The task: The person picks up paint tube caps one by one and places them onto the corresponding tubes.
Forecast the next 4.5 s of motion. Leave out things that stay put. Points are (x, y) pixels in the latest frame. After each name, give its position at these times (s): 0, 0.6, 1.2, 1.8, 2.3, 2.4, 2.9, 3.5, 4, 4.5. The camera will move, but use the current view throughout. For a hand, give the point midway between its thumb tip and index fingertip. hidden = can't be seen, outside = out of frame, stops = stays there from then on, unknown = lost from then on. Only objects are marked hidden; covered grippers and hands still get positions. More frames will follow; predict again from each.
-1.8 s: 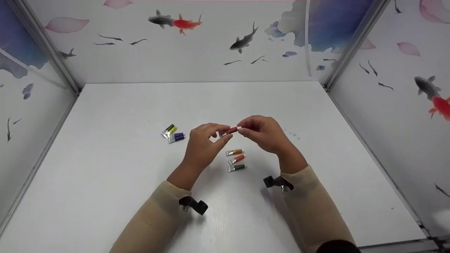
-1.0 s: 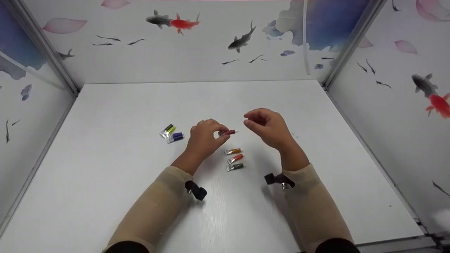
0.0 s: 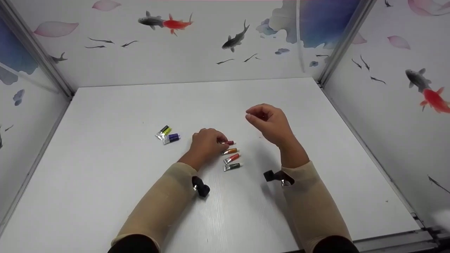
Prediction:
dark navy paint tube: (172, 141) (172, 141) (172, 141) (172, 138) (171, 136) (171, 137) (171, 138) (171, 137) (172, 134) (177, 133)
small white tube cap: hidden hidden hidden hidden hidden hidden (289, 134) (292, 135) (291, 122) (279, 116)
left hand: (232, 146) (231, 145) (221, 138) (188, 134) (180, 137) (179, 138) (178, 141) (178, 141) (180, 135) (187, 134)
right hand: (251, 116) (271, 113) (287, 117) (293, 126) (295, 130) (295, 131) (293, 134) (297, 138) (294, 124) (281, 118)

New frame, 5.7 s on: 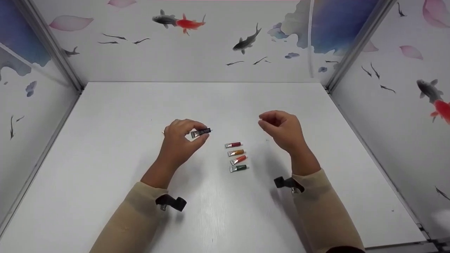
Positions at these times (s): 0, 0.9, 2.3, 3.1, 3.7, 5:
dark navy paint tube: (201, 132) (210, 140) (217, 143) stops
small white tube cap: (259, 119) (241, 133) (230, 141) stops
left hand: (211, 132) (220, 138) (228, 143) stops
right hand: (262, 121) (243, 135) (234, 144) stops

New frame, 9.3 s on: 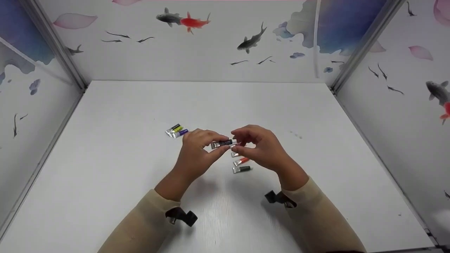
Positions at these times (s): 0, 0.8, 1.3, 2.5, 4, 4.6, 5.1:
dark navy paint tube: (222, 143) (222, 144) (222, 143) (218, 160) (219, 170) stops
small white tube cap: (234, 141) (234, 142) (233, 141) (229, 161) (229, 169) stops
left hand: (233, 144) (233, 144) (232, 144) (228, 161) (226, 159) (196, 136) (191, 135)
right hand: (236, 144) (236, 145) (236, 145) (258, 123) (275, 118) (294, 121) (304, 135)

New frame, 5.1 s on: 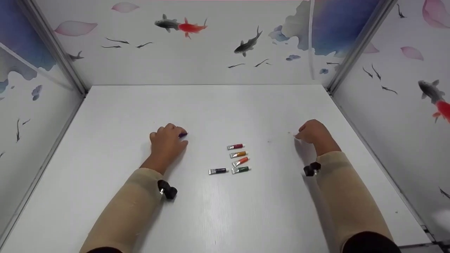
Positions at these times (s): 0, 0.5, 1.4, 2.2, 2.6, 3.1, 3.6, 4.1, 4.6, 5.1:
purple paint tube: (181, 135) (181, 134) (184, 129) (199, 120) (205, 121) (212, 123) (217, 126) (221, 130) (224, 131) (224, 132)
small white tube cap: hidden (297, 138) (297, 128) (269, 114) (260, 114) (255, 116) (248, 121) (242, 126) (237, 129) (237, 129)
left hand: (190, 137) (186, 135) (190, 131) (205, 121) (212, 121) (219, 123) (224, 127) (228, 132) (230, 134) (231, 134)
right hand: (301, 135) (302, 138) (301, 130) (272, 115) (263, 115) (258, 118) (250, 123) (244, 128) (240, 131) (239, 132)

